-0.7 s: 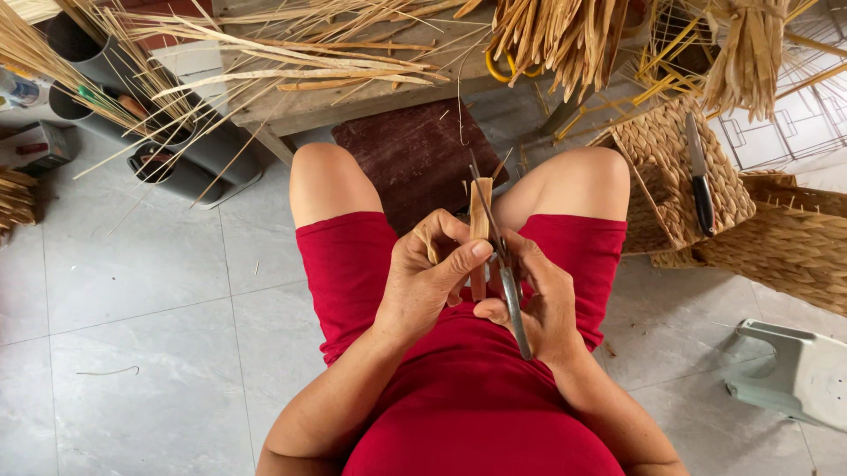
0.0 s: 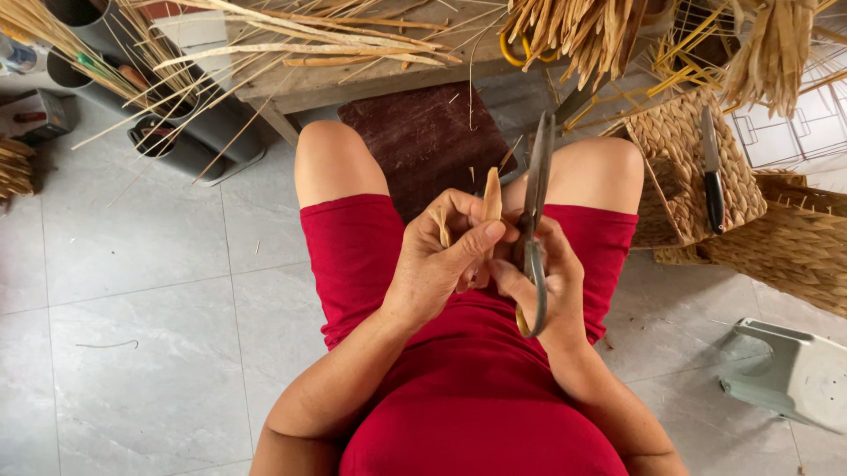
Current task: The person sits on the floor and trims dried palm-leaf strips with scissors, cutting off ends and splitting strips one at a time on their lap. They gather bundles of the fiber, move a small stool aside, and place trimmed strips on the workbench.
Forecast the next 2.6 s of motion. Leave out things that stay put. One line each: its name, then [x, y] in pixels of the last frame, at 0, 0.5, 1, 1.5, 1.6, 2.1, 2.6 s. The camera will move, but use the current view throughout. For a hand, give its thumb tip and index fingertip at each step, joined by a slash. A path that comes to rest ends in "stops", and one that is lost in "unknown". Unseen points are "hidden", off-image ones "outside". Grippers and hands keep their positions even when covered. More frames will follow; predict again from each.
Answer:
large metal scissors: [531, 227] [561, 222] [593, 167] [516, 241] [513, 238] [511, 239] [523, 236]
short dried palm-leaf strip: [491, 214] [491, 223] [508, 229] [481, 209] [485, 208] [492, 214] [497, 217]
left hand: [490, 221]/[485, 222] [496, 225]/[481, 223] [501, 238]/[505, 232] [471, 211]/[479, 210] [474, 209]/[483, 210] [481, 216]/[483, 215] [486, 217]/[488, 219]
right hand: [494, 262]/[515, 216] [507, 241]/[553, 197] [525, 209]/[559, 171] [493, 286]/[498, 226] [490, 286]/[499, 224] [489, 287]/[495, 225] [499, 279]/[506, 233]

